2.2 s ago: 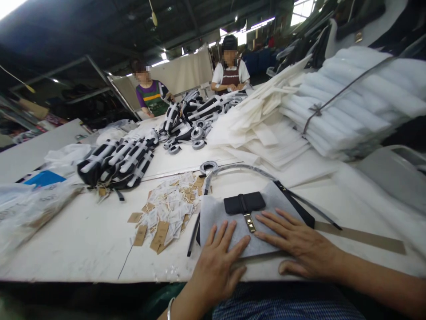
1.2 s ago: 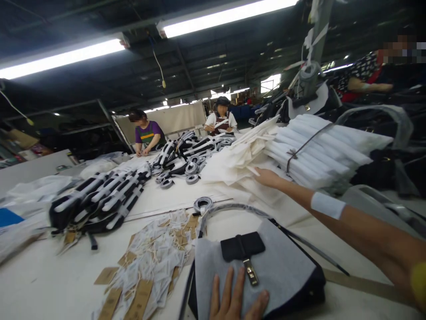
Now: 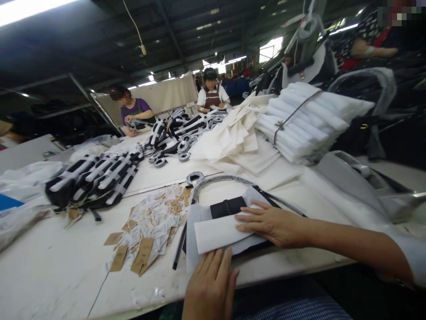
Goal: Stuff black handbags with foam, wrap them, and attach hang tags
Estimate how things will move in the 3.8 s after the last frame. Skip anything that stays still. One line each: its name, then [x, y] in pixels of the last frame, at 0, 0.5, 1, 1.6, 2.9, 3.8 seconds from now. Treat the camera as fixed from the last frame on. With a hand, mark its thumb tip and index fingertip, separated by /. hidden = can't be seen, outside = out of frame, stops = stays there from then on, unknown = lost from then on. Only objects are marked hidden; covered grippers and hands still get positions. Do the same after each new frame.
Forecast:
flat white foam pad: [225, 231] [230, 230] [230, 226] [243, 213] [231, 225] [226, 229]
rolled white foam stuffing: hidden hidden [346, 127] [277, 228] hidden [294, 230]
left hand: [234, 267]/[235, 246] [237, 243]/[245, 228] [233, 239]/[245, 227] [232, 240]/[245, 222] [250, 245]/[251, 224] [238, 242]/[254, 227]
right hand: [259, 234]/[238, 230] [271, 188]/[265, 187] [353, 134]/[345, 137] [349, 257]/[325, 232] [278, 230]/[260, 222] [286, 238]/[274, 225]

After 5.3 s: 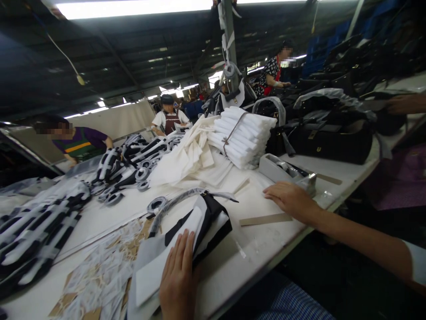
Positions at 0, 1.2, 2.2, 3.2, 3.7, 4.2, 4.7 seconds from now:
black handbag with white wrap: [181, 247] [184, 241] [189, 254] [188, 247] stops
flat white foam pad: [172, 253] [177, 247] [189, 256] [183, 250] stops
thin translucent foam strip: [270, 191] hidden [206, 204] [208, 227] [211, 231] [215, 233] [211, 229]
left hand: [189, 260]/[191, 235] [193, 256]/[199, 233] [209, 266]/[212, 246] [201, 257]/[207, 237] [204, 257]/[213, 236] stops

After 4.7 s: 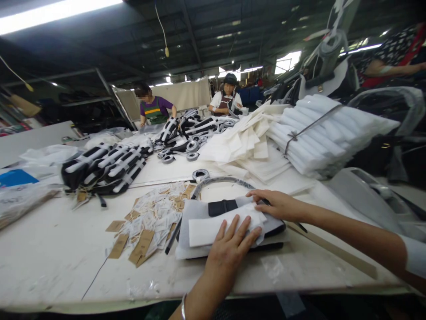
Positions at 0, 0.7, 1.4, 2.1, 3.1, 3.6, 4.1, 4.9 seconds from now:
thin translucent foam strip: [256, 220] [257, 218] [257, 222] [265, 234] [270, 237] [266, 228] [265, 226] [277, 275]
left hand: [243, 242]/[259, 229] [250, 245]/[260, 232] [250, 243]/[259, 230] [244, 242]/[257, 227] [261, 244]/[264, 230] stops
right hand: [256, 207]/[246, 197] [266, 208]/[256, 201] [257, 216]/[248, 214] [281, 248]/[270, 249] [282, 266]/[273, 261] [242, 207]/[235, 203] [247, 204]/[245, 206] [286, 280]/[268, 276]

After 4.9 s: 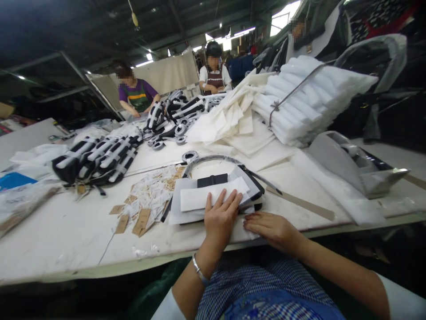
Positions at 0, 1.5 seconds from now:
thin translucent foam strip: [252, 228] [244, 194]
right hand: [259, 230]/[245, 229] [237, 186]/[236, 189]

